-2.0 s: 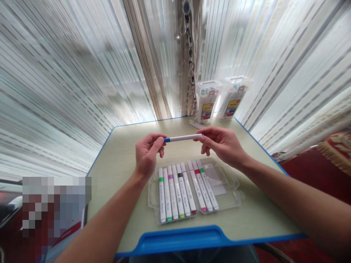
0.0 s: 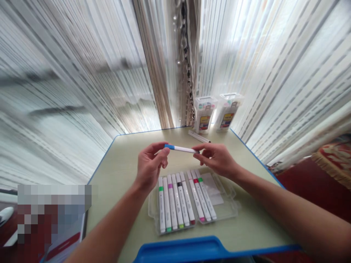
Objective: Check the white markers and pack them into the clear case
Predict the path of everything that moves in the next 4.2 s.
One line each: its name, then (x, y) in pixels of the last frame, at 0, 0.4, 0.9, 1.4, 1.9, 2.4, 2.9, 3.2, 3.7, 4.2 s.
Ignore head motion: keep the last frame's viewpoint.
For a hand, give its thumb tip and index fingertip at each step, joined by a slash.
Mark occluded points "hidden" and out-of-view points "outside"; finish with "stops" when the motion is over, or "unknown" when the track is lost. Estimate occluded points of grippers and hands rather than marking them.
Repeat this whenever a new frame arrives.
white marker with blue cap: (182, 149) (189, 161) (189, 164) (190, 163) (173, 154) (166, 151) (169, 152) (180, 157) (206, 160) (212, 187)
left hand: (171, 151)/(168, 145) (193, 176)/(188, 163) (192, 175)/(187, 163) (190, 172)/(187, 161) (174, 149)/(174, 152) (163, 145)/(166, 149) (168, 145)/(167, 150) (182, 154)/(179, 156) (209, 158)/(202, 144) (200, 163)/(204, 162)
right hand: (193, 156)/(191, 152) (193, 157)/(190, 155) (193, 164)/(187, 161) (192, 168)/(186, 166) (193, 167)/(185, 162) (194, 160)/(189, 162) (195, 159)/(192, 166) (191, 169)/(191, 165) (210, 169)/(204, 151) (217, 195)/(207, 184)

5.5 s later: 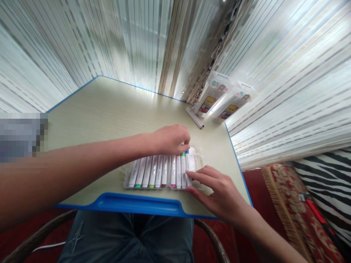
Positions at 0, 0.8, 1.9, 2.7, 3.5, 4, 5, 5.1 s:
white marker with white cap: (194, 118) (194, 118) (194, 118) (194, 118) (192, 124) (177, 119) stops
left hand: (188, 148)/(186, 149) (186, 146)/(183, 150) (181, 125)/(186, 125) (164, 82)/(162, 89) (157, 111)/(159, 117) (167, 111)/(167, 113) (165, 116)/(165, 113) (166, 116)/(166, 114)
right hand: (190, 188)/(186, 176) (192, 190)/(185, 176) (196, 171)/(192, 160) (199, 123)/(198, 125) (196, 130)/(201, 132) (187, 130)/(188, 131) (187, 126)/(186, 122) (187, 126)/(187, 121)

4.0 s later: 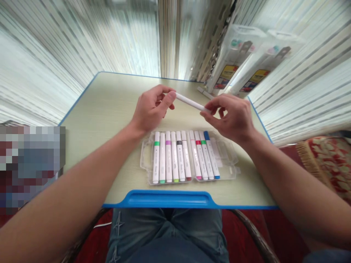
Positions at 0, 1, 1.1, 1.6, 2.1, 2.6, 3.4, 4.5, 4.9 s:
white marker with white cap: (190, 102) (191, 99) (192, 99) (195, 95) (195, 96) (195, 94) (194, 94) stops
right hand: (203, 114)/(206, 114) (204, 109)/(202, 104) (204, 108)/(202, 103) (213, 95)/(208, 94) (214, 95)/(208, 97) (218, 93)/(208, 96) (215, 94)/(211, 97) (214, 95)/(209, 101) (210, 99)/(206, 100)

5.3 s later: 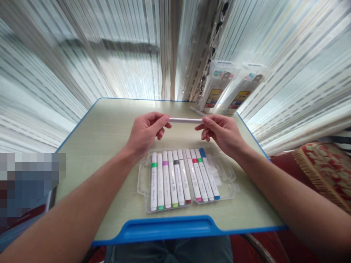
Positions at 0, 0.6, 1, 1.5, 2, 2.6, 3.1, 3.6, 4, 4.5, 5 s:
right hand: (202, 119)/(200, 125) (201, 120)/(198, 129) (195, 128)/(194, 127) (194, 134)/(192, 127) (196, 126)/(194, 128) (198, 123)/(196, 129) (196, 127)/(195, 122) (198, 124)/(196, 123) stops

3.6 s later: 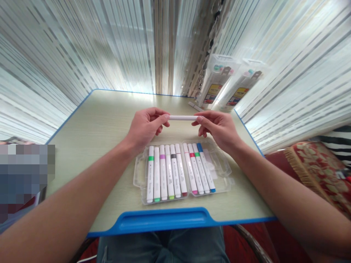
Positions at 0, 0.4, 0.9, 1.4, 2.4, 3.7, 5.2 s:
left hand: (171, 118)/(170, 119) (171, 118)/(170, 119) (171, 118)/(171, 119) (171, 118)/(170, 120) (167, 113)/(166, 115) (167, 112)/(166, 115) (169, 116)/(167, 116)

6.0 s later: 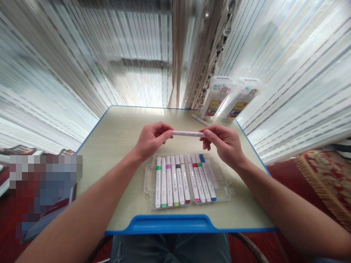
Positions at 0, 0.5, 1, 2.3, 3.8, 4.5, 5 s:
white marker with white cap: (188, 134) (183, 140) (182, 134) (180, 133) (183, 142) (246, 161) (223, 174)
left hand: (176, 133)/(175, 133) (175, 132)/(177, 136) (172, 126)/(175, 128) (168, 123)/(169, 129) (179, 131)/(175, 132) (238, 149)/(226, 144) (208, 154)/(213, 156)
right hand: (204, 132)/(200, 135) (192, 145)/(193, 146) (198, 143)/(192, 137) (199, 146)/(193, 136) (208, 150)/(197, 140) (273, 187)/(268, 190) (233, 190)/(230, 193)

